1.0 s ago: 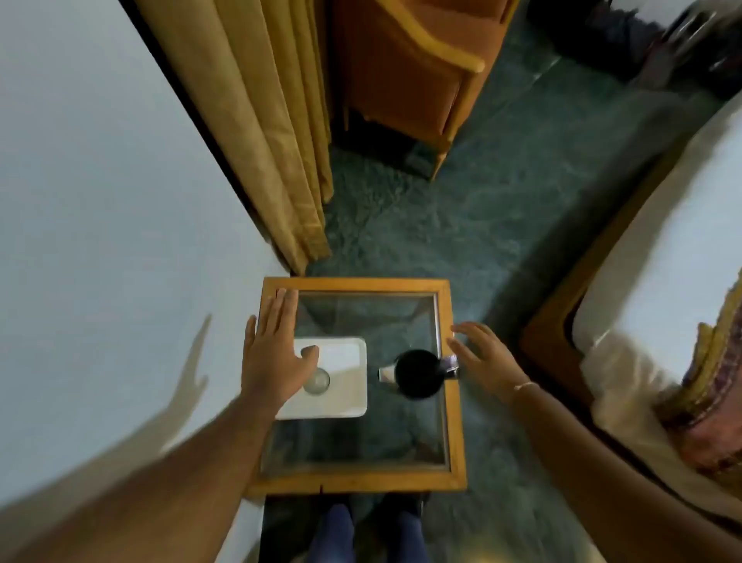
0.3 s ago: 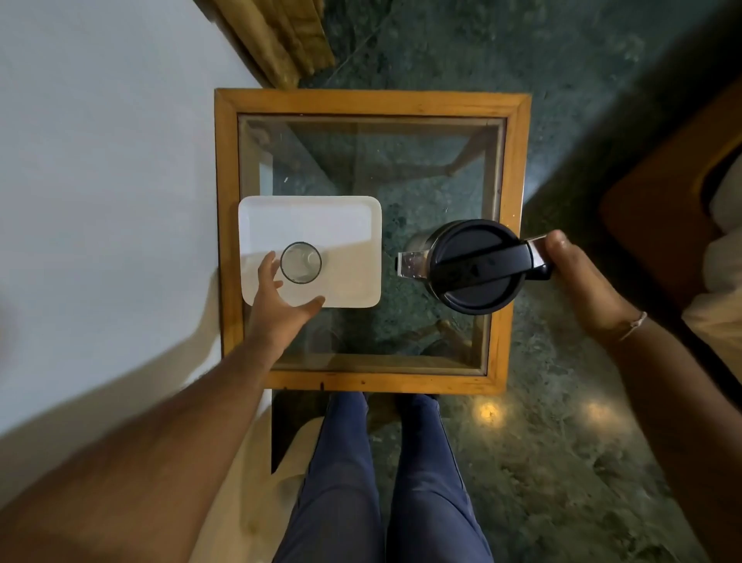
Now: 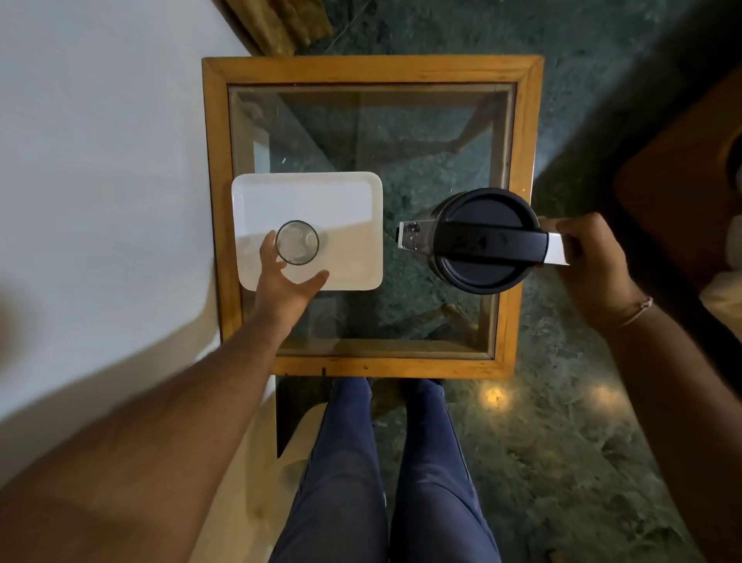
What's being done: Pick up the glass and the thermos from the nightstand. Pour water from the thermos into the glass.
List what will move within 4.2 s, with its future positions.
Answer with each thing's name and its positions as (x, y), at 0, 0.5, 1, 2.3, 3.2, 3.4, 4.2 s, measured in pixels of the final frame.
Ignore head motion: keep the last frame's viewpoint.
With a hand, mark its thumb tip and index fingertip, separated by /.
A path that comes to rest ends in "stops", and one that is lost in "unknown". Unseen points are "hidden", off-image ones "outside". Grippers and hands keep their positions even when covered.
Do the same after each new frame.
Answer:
steel thermos with black lid: (483, 241) (482, 252) (500, 196) hidden hidden hidden hidden
left hand: (329, 270)/(277, 230) (328, 242)/(294, 220) (328, 243)/(292, 206) unknown
right hand: (529, 253)/(527, 230) (551, 239)/(534, 290) (614, 171)/(577, 276) unknown

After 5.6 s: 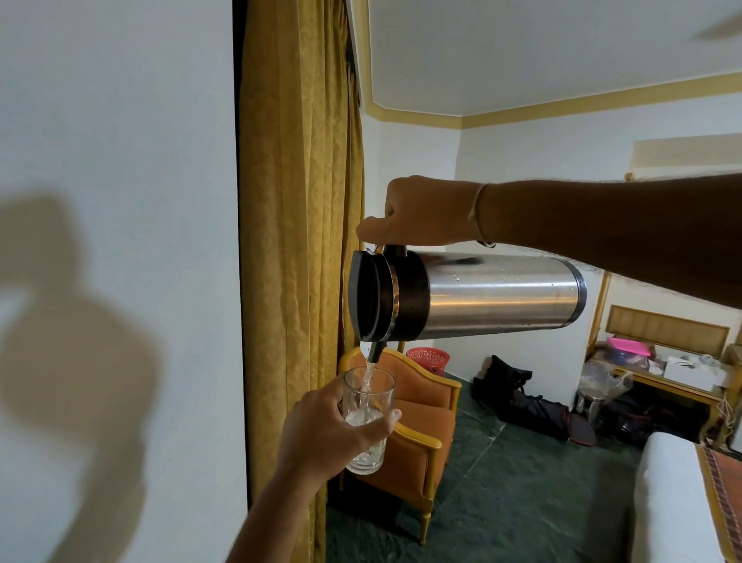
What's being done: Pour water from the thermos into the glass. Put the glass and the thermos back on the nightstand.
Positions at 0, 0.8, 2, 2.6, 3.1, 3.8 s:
clear drinking glass: (368, 419) (372, 423) (354, 460) outside outside outside
steel thermos with black lid: (466, 295) (472, 299) (458, 441) outside outside outside
left hand: (402, 411)/(375, 392) (407, 419)/(381, 392) (387, 465)/(358, 429) outside outside outside
right hand: (360, 231)/(400, 237) (365, 229)/(418, 231) (521, 345)/(515, 383) outside outside outside

